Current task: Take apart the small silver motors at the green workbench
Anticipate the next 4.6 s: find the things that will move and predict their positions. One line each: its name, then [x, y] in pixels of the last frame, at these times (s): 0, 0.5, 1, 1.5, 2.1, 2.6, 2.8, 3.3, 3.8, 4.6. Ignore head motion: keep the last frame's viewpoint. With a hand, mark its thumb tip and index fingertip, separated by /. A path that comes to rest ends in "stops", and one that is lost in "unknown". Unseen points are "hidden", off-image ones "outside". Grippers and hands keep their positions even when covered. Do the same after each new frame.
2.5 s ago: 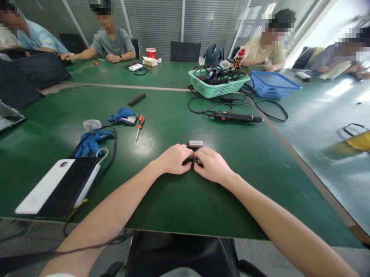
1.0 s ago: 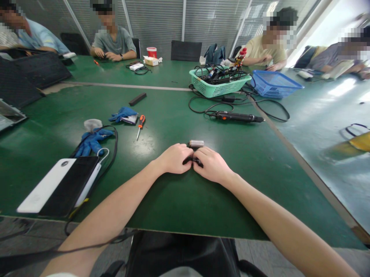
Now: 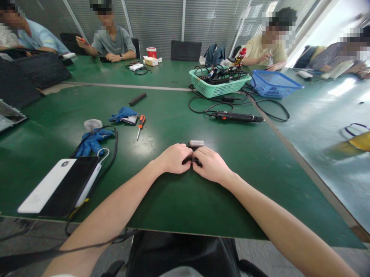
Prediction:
small silver motor: [197, 161] [196, 161] [194, 160] [195, 161] [195, 161] [195, 161] [195, 161] [196, 161] [206, 158] [262, 140]
right hand: [195, 162]/[195, 163] [194, 161]/[195, 163] [194, 161]/[193, 163] [194, 162]/[193, 163] [194, 162]/[193, 163] [194, 162]/[194, 163] [194, 162]/[194, 163] [195, 162]/[194, 163] [205, 159]/[203, 160] [254, 142]/[258, 140]

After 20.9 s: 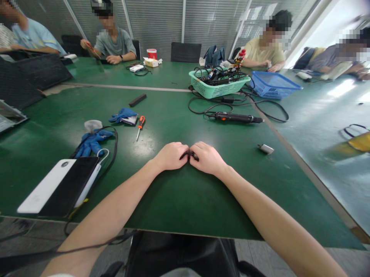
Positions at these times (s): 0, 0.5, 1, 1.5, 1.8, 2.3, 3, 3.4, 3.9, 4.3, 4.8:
small silver motor: [266, 148] [266, 148] hidden hidden hidden hidden [200, 148] [212, 153] [198, 164] stops
small silver motor: [194, 155] [217, 143] [252, 143] [275, 147] [282, 146] [207, 145] [188, 150] stops
left hand: [187, 156]/[185, 157] [186, 156]/[186, 156] [185, 156]/[186, 156] [185, 156]/[186, 156] [185, 156]/[186, 156] [183, 152]/[187, 149] [185, 153]/[186, 148] [186, 152]/[186, 148] stops
right hand: [193, 156]/[192, 157] [214, 144]/[213, 144] [248, 143]/[250, 144] [266, 143]/[279, 146] [271, 141]/[284, 147] [203, 146]/[210, 146] [202, 153]/[196, 146] [211, 157]/[209, 151] [198, 168]/[192, 162] stops

